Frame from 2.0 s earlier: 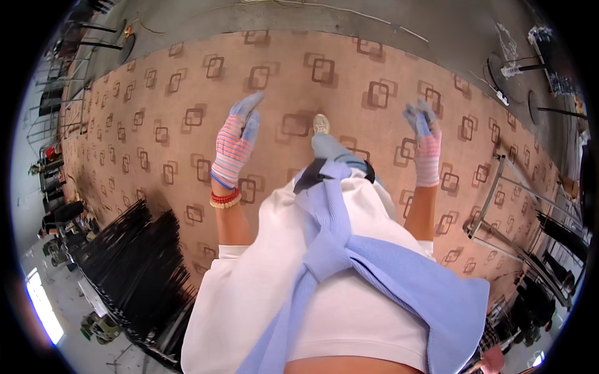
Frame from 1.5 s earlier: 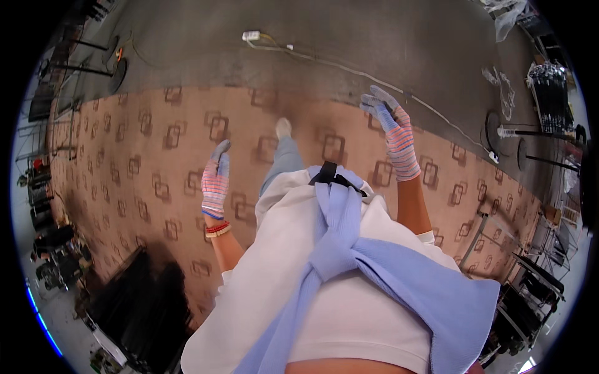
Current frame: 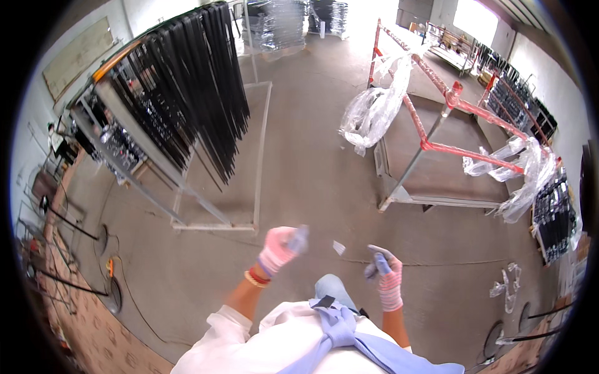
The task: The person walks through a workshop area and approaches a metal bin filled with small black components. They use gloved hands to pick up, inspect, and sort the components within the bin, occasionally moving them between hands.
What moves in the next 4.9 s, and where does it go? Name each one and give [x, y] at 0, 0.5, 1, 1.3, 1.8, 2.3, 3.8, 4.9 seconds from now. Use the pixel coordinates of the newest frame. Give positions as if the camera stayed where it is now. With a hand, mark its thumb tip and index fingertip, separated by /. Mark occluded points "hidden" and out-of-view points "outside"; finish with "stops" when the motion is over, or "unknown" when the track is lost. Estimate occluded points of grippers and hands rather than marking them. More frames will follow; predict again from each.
left hand: [305, 241]/[303, 242] [308, 138]/[308, 140] [289, 85]/[289, 87] [313, 53]/[314, 47] [293, 47]/[288, 43] [305, 24]/[306, 29] [348, 18]/[346, 19] [362, 16]/[361, 17]
right hand: [378, 255]/[369, 251] [371, 115]/[366, 116] [324, 68]/[321, 69] [338, 61]/[336, 62] [325, 34]/[323, 35] [331, 23]/[328, 26] [366, 17]/[364, 19] [376, 16]/[373, 17]

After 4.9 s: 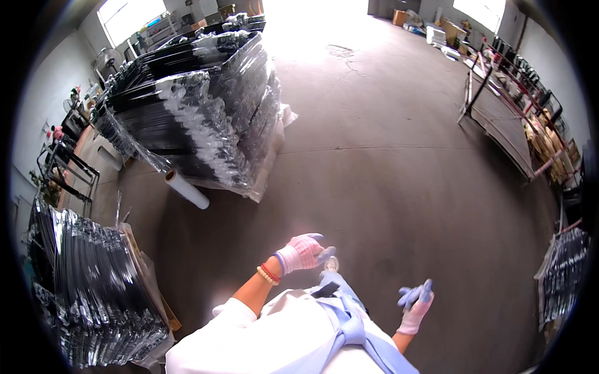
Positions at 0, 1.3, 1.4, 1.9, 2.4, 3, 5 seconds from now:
left hand: [323, 252]/[315, 257] [294, 52]/[290, 60] [292, 51]/[288, 59] [308, 35]/[307, 37] [299, 29]/[300, 30] [242, 34]/[243, 36] [173, 14]/[172, 15]
right hand: [433, 281]/[414, 302] [331, 30]/[327, 36] [325, 25]/[322, 31] [302, 14]/[300, 16] [293, 14]/[291, 16] [252, 16]/[251, 19] [182, 9]/[181, 9]

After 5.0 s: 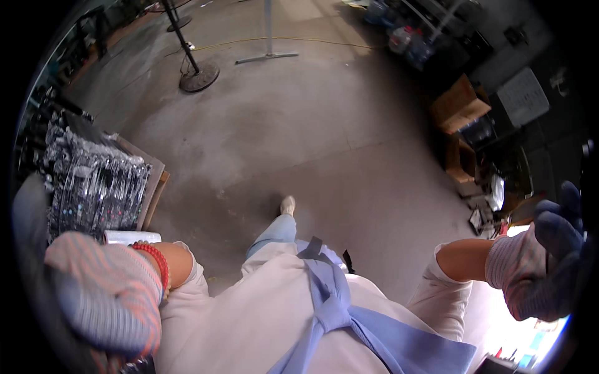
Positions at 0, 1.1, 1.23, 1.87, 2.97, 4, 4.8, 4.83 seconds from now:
left hand: [86, 235]/[89, 146] [339, 9]/[343, 9] [322, 12]/[324, 12] outside outside outside outside outside
right hand: [519, 286]/[539, 268] [388, 12]/[385, 9] [371, 3]/outside outside outside outside outside outside

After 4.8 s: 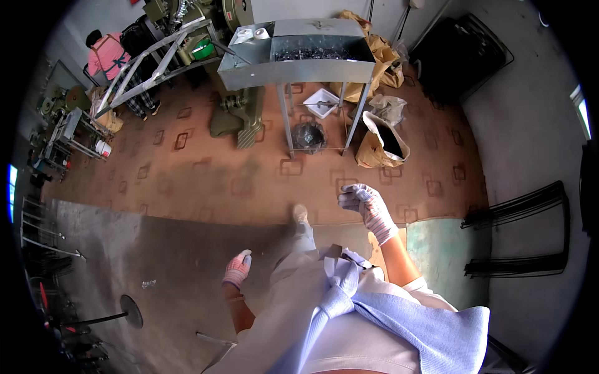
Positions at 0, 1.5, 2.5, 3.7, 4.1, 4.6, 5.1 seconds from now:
small black metal components: hidden hidden [310, 53] [323, 60] [324, 60] [324, 58] hidden
left hand: [249, 257]/[249, 251] [297, 75]/[296, 69] [293, 49]/[296, 47] [318, 59]/[314, 65] [317, 61]/[314, 66] [316, 56]/[314, 58] [314, 58]/[312, 61]
right hand: [358, 187]/[347, 188] [325, 59]/[325, 61] [331, 47]/[324, 50] [326, 48]/[320, 50] [328, 45]/[321, 47] [328, 42]/[320, 48] [320, 48]/[316, 48]

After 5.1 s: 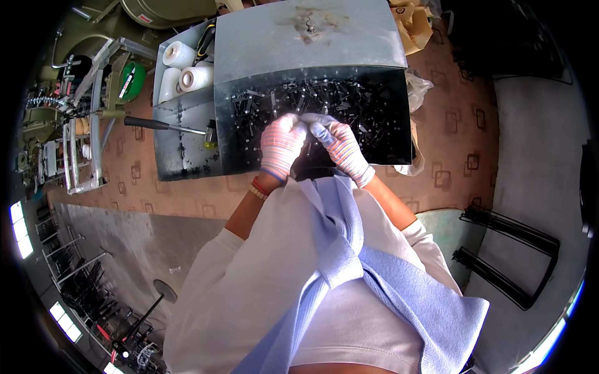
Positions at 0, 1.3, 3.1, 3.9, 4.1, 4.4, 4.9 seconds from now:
small black metal components: hidden [313, 135] [317, 113] [319, 133] [319, 125] [262, 126] [234, 128]
left hand: [301, 124]/[298, 123] [289, 133]/[299, 122] [326, 141]/[315, 111] [323, 142]/[325, 115] [317, 142]/[316, 110] [256, 125]/[255, 104] [232, 129]/[237, 110]
right hand: [311, 128]/[303, 118] [321, 119]/[323, 141] [368, 101]/[338, 98] [333, 117]/[320, 115] [351, 110]/[333, 104] [364, 107]/[357, 93] [366, 105]/[368, 89]

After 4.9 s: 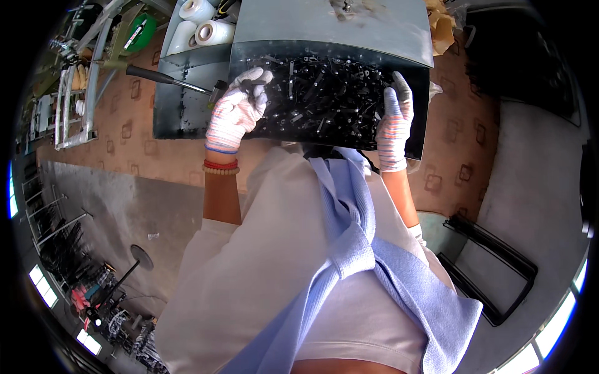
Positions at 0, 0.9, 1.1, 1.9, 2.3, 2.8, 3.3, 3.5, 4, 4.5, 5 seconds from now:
small black metal components: [249, 89] [293, 100] [293, 97] [308, 100] [310, 101] [329, 115] [238, 99] [199, 104] [190, 122] [168, 126] [196, 117]
left hand: [246, 89]/[256, 71] [285, 103]/[306, 79] [287, 101]/[306, 81] [299, 98]/[315, 83] [308, 102]/[322, 89] [312, 90]/[339, 97] [236, 80]/[251, 80] [189, 89]/[203, 85] [176, 112]/[179, 106] [153, 121]/[161, 112] [176, 105]/[178, 102]
right hand: [387, 92]/[392, 78] [363, 124]/[365, 119] [376, 115]/[380, 110] [352, 115]/[355, 100] [363, 103]/[362, 96] [353, 111]/[345, 94] [408, 92]/[402, 81] [376, 94]/[369, 85] [325, 115]/[314, 109] [332, 110]/[323, 106] [340, 107]/[331, 101]

